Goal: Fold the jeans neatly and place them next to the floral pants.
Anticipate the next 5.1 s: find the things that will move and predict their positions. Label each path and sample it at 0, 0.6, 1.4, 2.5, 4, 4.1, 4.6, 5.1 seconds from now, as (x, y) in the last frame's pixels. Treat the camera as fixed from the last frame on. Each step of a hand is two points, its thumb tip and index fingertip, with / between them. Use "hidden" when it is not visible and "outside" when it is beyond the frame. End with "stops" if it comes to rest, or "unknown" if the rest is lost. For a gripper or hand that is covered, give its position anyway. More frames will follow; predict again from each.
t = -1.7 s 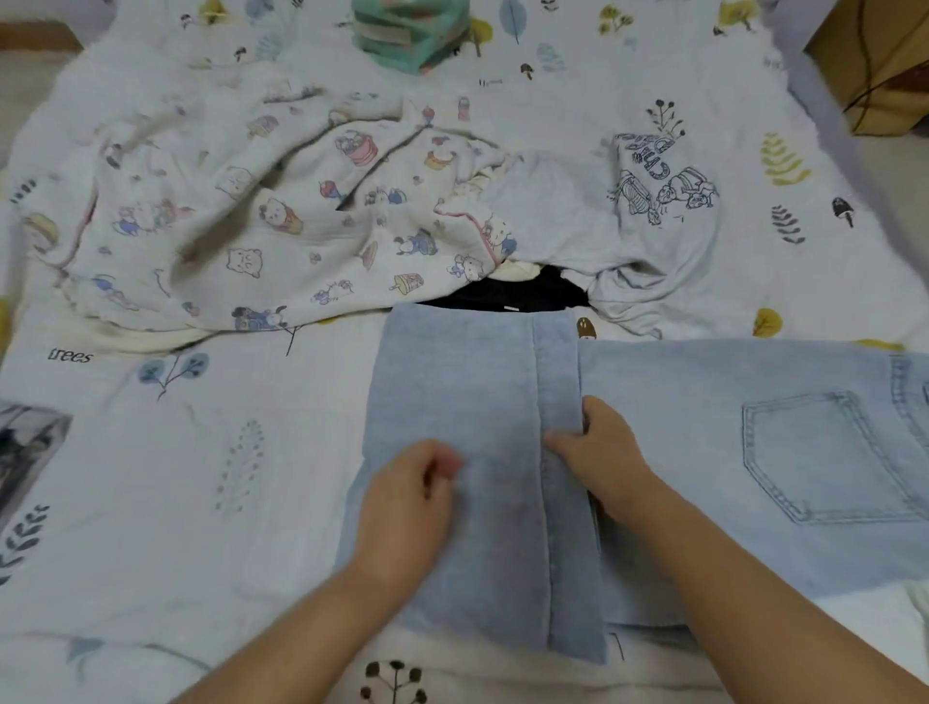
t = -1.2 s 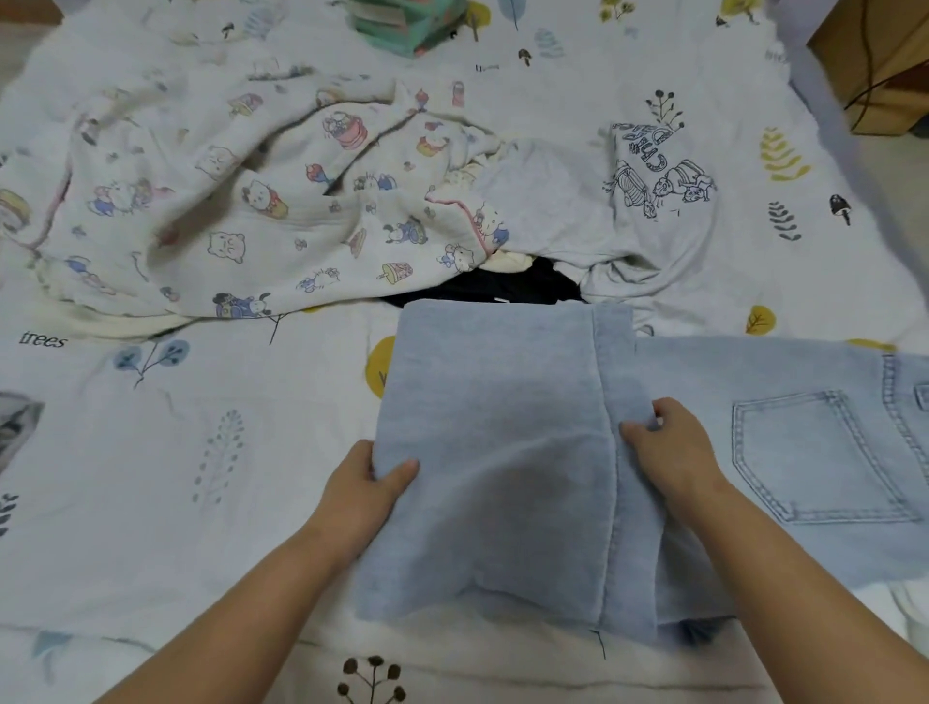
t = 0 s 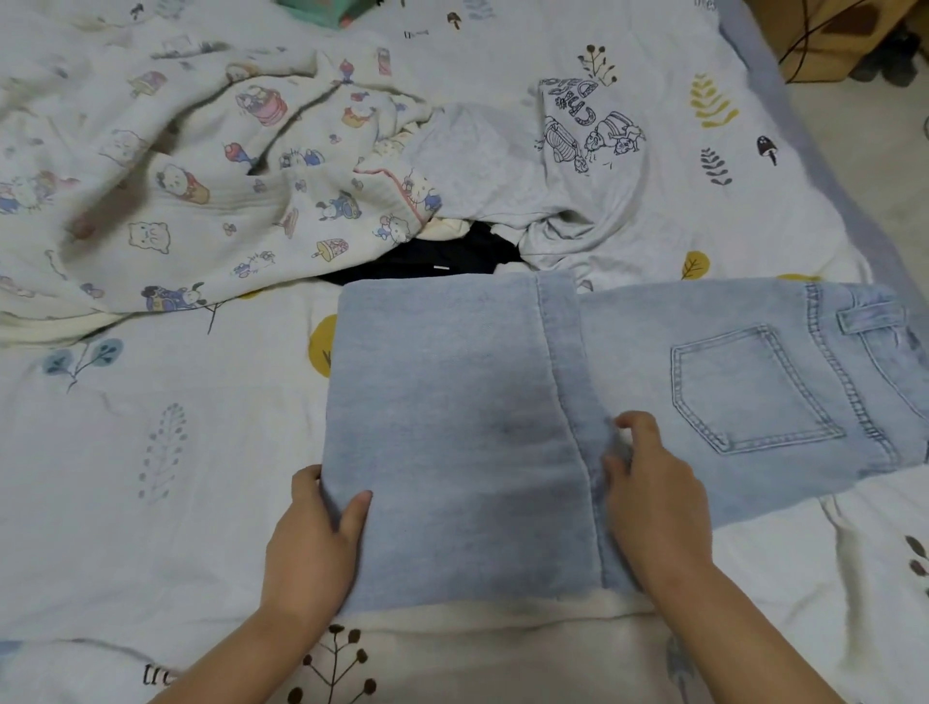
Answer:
light blue jeans: (581, 428) (576, 424) (584, 415) (477, 441) outside hidden hidden outside
left hand: (364, 488)/(328, 466) (448, 488)/(415, 473) (395, 495)/(371, 476) (347, 422)/(320, 415) outside outside unknown
right hand: (617, 457)/(613, 425) (699, 433)/(715, 414) (789, 358)/(828, 325) (496, 521)/(494, 485) (285, 296)/(331, 250) (59, 299)/(91, 224) outside outside

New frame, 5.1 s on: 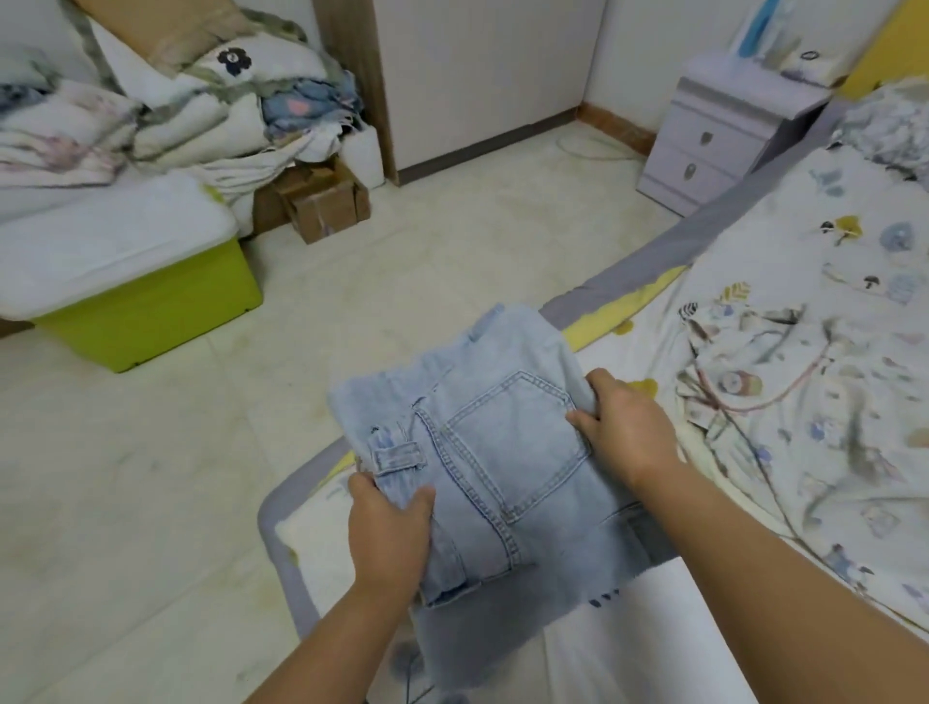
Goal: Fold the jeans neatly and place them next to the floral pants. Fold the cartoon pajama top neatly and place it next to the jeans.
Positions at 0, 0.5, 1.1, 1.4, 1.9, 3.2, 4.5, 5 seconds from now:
light blue jeans: (493, 479) (482, 458) outside stops
cream cartoon pajama top with pink trim: (820, 443) (820, 443) (820, 443) (820, 443) (820, 443) outside outside outside
left hand: (423, 481)/(389, 473) (430, 514)/(413, 464) (543, 460)/(537, 453) (691, 461)/(677, 462) (796, 454)/(791, 431) outside unknown
right hand: (569, 404)/(591, 392) (551, 432)/(573, 393) (707, 509)/(697, 495) (903, 577)/(882, 561) outside unknown

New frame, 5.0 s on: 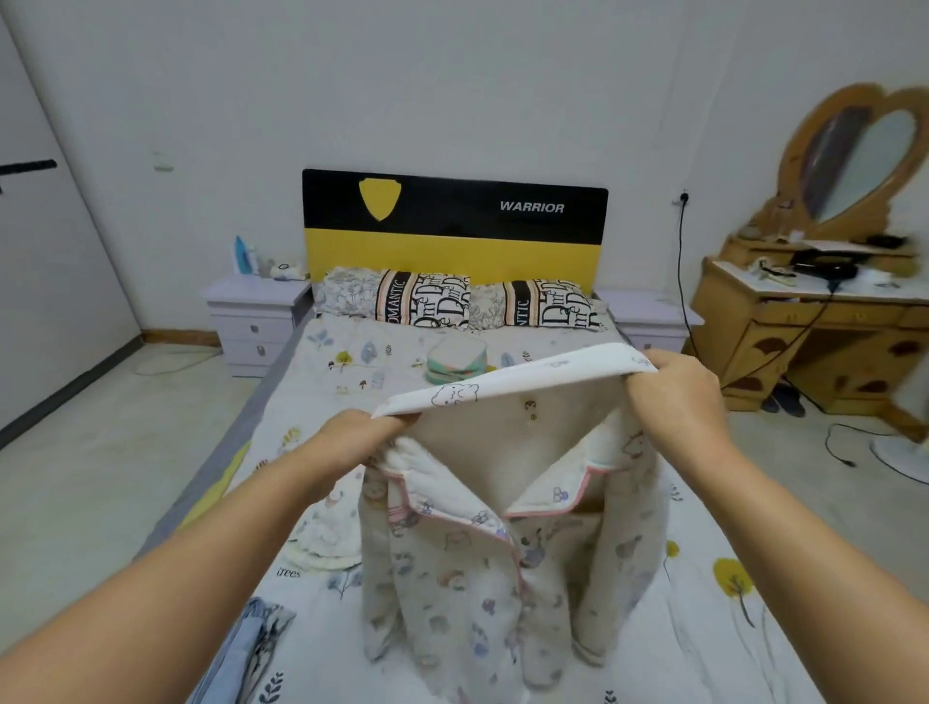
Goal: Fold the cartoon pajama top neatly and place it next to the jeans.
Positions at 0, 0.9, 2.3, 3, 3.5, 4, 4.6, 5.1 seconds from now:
cream cartoon pajama top with pink trim: (508, 530) (470, 611) (671, 585) (660, 599) (651, 615) (637, 612) (627, 616) (659, 599)
left hand: (425, 410)/(403, 439) (411, 394)/(418, 405) (636, 480)/(632, 479) (632, 488)/(628, 490) (646, 568)/(635, 543) (599, 604)/(589, 587) (510, 524)/(500, 532) (625, 577)/(625, 577)
right hand: (638, 371)/(614, 381) (692, 512)/(680, 529) (777, 546)/(772, 538) (756, 568)/(752, 564) (687, 609)/(700, 604) (635, 669)/(639, 615) (641, 666)/(641, 659) (646, 595)/(635, 592)

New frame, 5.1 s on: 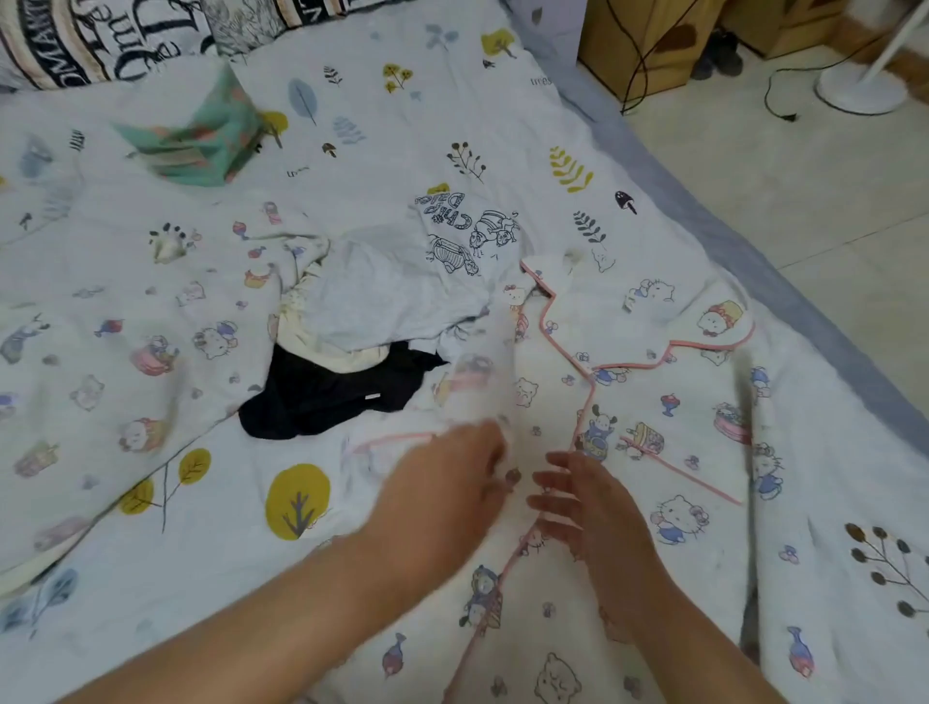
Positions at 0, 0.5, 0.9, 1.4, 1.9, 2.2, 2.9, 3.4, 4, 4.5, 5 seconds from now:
cream cartoon pajama top with pink trim: (581, 486) (576, 501) (568, 500) (560, 478) (544, 461) (526, 451) (553, 470) (552, 515) (549, 540) (576, 538) (517, 510)
left hand: (507, 464)/(505, 466) (444, 521)/(430, 488) (500, 635)/(457, 671) (423, 365)/(422, 365) (417, 368)/(408, 373) (419, 340)/(407, 352) (501, 435)/(497, 389) (519, 499)/(512, 480) (691, 579)/(700, 577) (608, 478)/(639, 509) (491, 565)/(488, 551)
right hand: (560, 456)/(537, 460) (513, 494)/(561, 478) (637, 515)/(649, 473) (590, 546)/(598, 478) (506, 345)/(524, 360) (530, 264)/(539, 270) (535, 470)/(556, 440) (591, 587)/(596, 549) (847, 681)/(854, 685) (639, 605)/(617, 519) (533, 629)/(525, 553)

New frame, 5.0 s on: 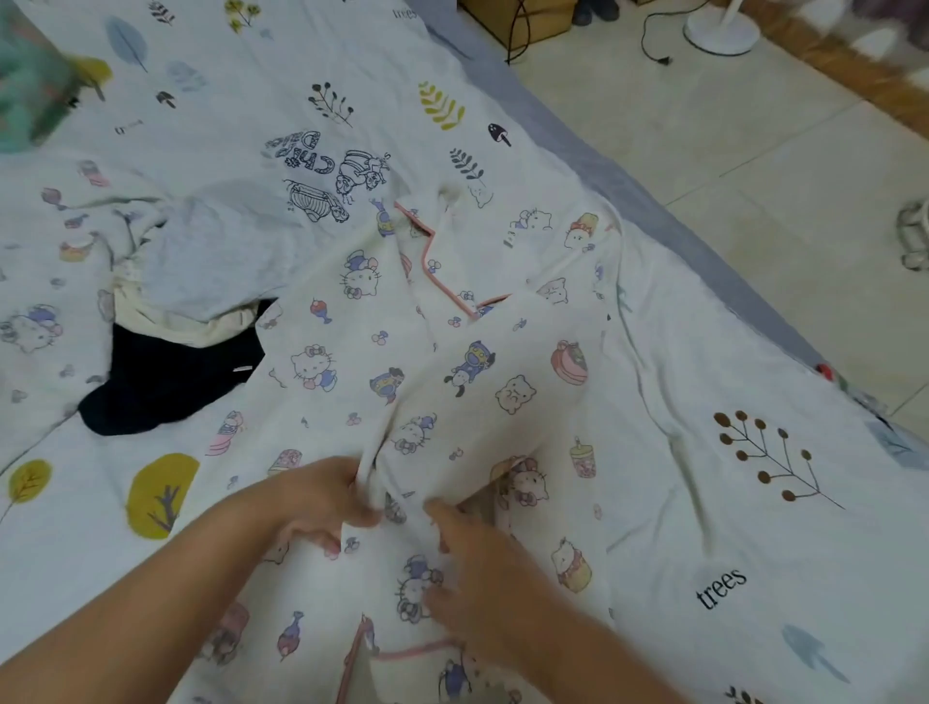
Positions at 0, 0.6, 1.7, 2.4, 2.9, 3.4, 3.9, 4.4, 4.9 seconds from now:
cream cartoon pajama top with pink trim: (414, 457) (412, 452) (449, 456) (457, 435) (472, 448) (459, 473) (459, 473) (459, 473) (460, 483)
left hand: (387, 517)/(388, 504) (321, 456)/(322, 440) (338, 471)/(333, 479) (374, 449)/(360, 400) (399, 490)/(388, 450) (422, 573)/(419, 551) (290, 594)/(270, 507) outside/(323, 683) outside
right hand: (423, 567)/(415, 495) (473, 434)/(566, 380) (650, 344)/(671, 337) (504, 365)/(548, 309) (549, 492)/(534, 445) (684, 669)/outside (506, 615)/(535, 517) (490, 702)/(535, 665) outside/(387, 683)

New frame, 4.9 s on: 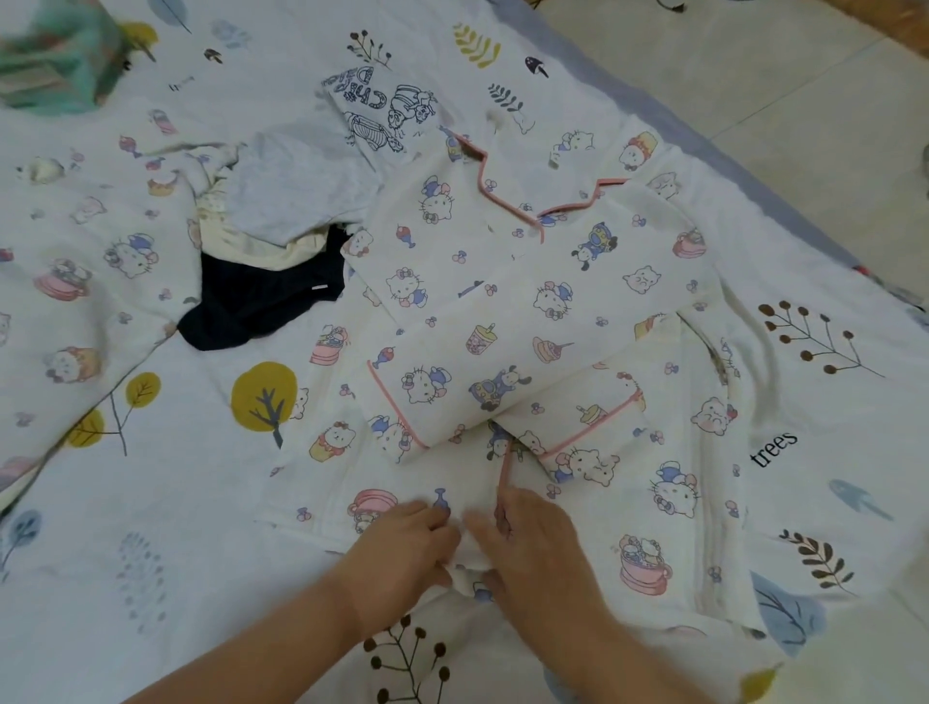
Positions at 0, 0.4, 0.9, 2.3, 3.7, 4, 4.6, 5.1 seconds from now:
cream cartoon pajama top with pink trim: (523, 377) (518, 379) (521, 381) (550, 296) (529, 246) (537, 241) (532, 372) (528, 399)
left hand: (438, 611)/(436, 575) (347, 582)/(362, 490) (404, 474)/(407, 426) (356, 154)/(367, 199) (468, 205)/(441, 168) (481, 312)/(480, 265) (450, 426)/(490, 361) (459, 303)/(438, 246)
right hand: (488, 606)/(478, 533) (529, 602)/(508, 539) (497, 523)/(497, 458) (764, 231)/(742, 249) (594, 231)/(612, 197) (558, 313)/(562, 257) (595, 439)/(567, 360) (599, 270)/(621, 200)

